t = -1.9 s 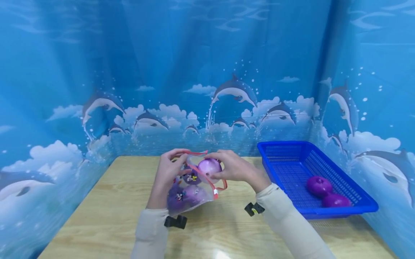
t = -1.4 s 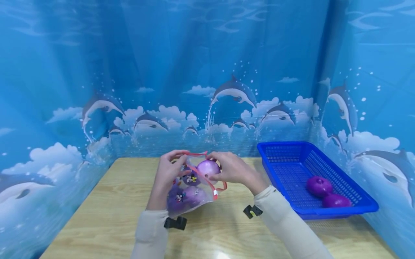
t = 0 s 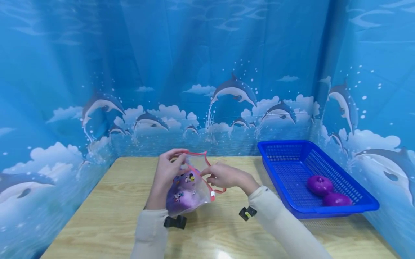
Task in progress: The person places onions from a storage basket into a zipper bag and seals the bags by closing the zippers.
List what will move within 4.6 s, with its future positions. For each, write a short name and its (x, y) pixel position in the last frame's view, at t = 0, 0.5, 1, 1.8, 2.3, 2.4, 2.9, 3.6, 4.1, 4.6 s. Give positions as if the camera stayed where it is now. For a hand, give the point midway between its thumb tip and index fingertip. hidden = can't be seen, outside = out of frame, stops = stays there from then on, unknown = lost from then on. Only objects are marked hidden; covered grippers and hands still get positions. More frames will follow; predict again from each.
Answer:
dark purple onion: (320, 185) (320, 185) (320, 185) (320, 185) (320, 185) (320, 185) (320, 185) (320, 185) (312, 182) (307, 181)
right hand: (202, 179) (199, 180) (212, 170) (235, 162) (257, 160) (262, 161) (291, 169) (317, 176) (308, 175) (301, 174)

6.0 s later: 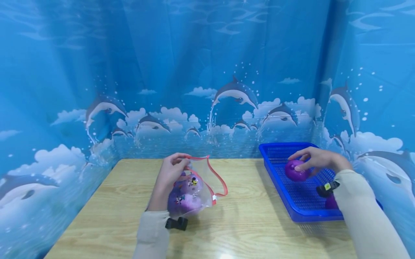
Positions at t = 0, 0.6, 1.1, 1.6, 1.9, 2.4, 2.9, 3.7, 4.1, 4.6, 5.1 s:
dark purple onion: (297, 170) (289, 166) (278, 164) (267, 164) (261, 164) (253, 166) (244, 167) (225, 172) (218, 175) (210, 186) (210, 188)
right hand: (292, 165) (282, 161) (272, 160) (261, 160) (254, 160) (247, 162) (238, 164) (220, 169) (213, 172) (211, 176) (213, 179)

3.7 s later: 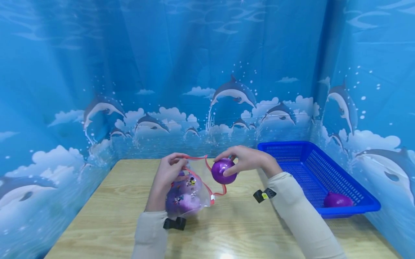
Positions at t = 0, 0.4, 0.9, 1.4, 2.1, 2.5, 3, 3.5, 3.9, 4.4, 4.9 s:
dark purple onion: (224, 171) (217, 174) (209, 186) stops
dark purple onion: (338, 201) (338, 201) (338, 201) (338, 201) (338, 201) (338, 201) (338, 201) (338, 201) (329, 201) (321, 201) (318, 201)
right hand: (218, 169) (211, 172) (209, 176) (212, 178) (233, 176) (265, 172) (309, 179) (327, 190) (324, 191) (314, 191) (311, 194)

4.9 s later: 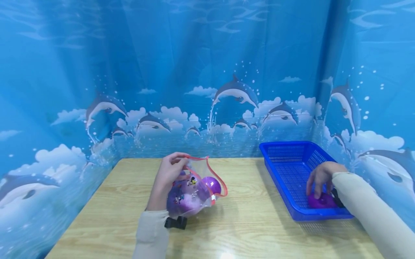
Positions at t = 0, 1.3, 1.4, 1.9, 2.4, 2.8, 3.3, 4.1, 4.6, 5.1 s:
dark purple onion: (321, 201) (306, 176) (303, 176) (291, 171) (273, 167) (257, 167) (246, 168) (236, 171) (227, 171) (217, 172)
right hand: (313, 195) (300, 173) (298, 171) (286, 167) (268, 164) (252, 164) (241, 166) (231, 169) (223, 169) (213, 169)

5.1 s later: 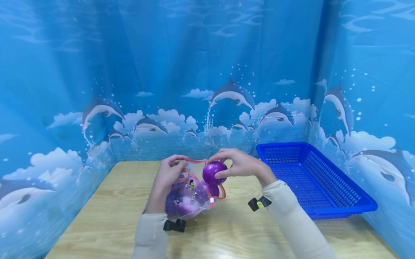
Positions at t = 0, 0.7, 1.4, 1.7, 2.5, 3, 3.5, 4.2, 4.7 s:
clear zipper bag with red seal: (192, 191) (192, 190) (190, 191) (190, 191) (190, 191) (193, 190) (197, 191) (203, 177) (211, 177)
pale purple onion: (189, 189) (189, 189) (189, 189) (189, 189) (189, 189) (189, 189) (198, 193) (215, 182) (220, 182)
dark purple onion: (209, 190) (209, 190) (209, 190) (209, 190) (209, 190) (209, 190) (218, 197) (222, 165) (229, 166)
dark purple onion: (215, 173) (204, 170) (199, 170) (198, 170) (190, 171) (187, 173) (198, 173) (195, 174) (202, 171)
left hand: (187, 160) (187, 160) (186, 160) (187, 160) (187, 160) (186, 159) (191, 157) (180, 147) (185, 156)
right hand: (210, 171) (199, 167) (197, 168) (197, 168) (193, 173) (206, 164) (209, 168) (227, 142) (236, 144)

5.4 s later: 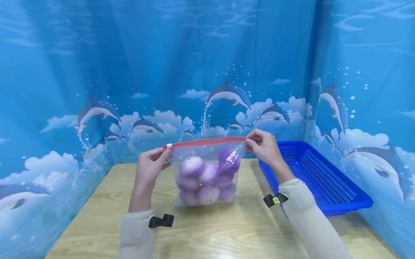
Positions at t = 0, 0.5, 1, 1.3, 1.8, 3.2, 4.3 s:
pale purple onion: (208, 173) (213, 179) (213, 180) (213, 180) (213, 181) (212, 180) (204, 180)
dark purple onion: (229, 160) (230, 163) (230, 163) (228, 164) (227, 167) (230, 165) (223, 166)
right hand: (245, 140) (239, 137) (193, 141) (182, 147) (179, 151) (194, 151) (224, 147)

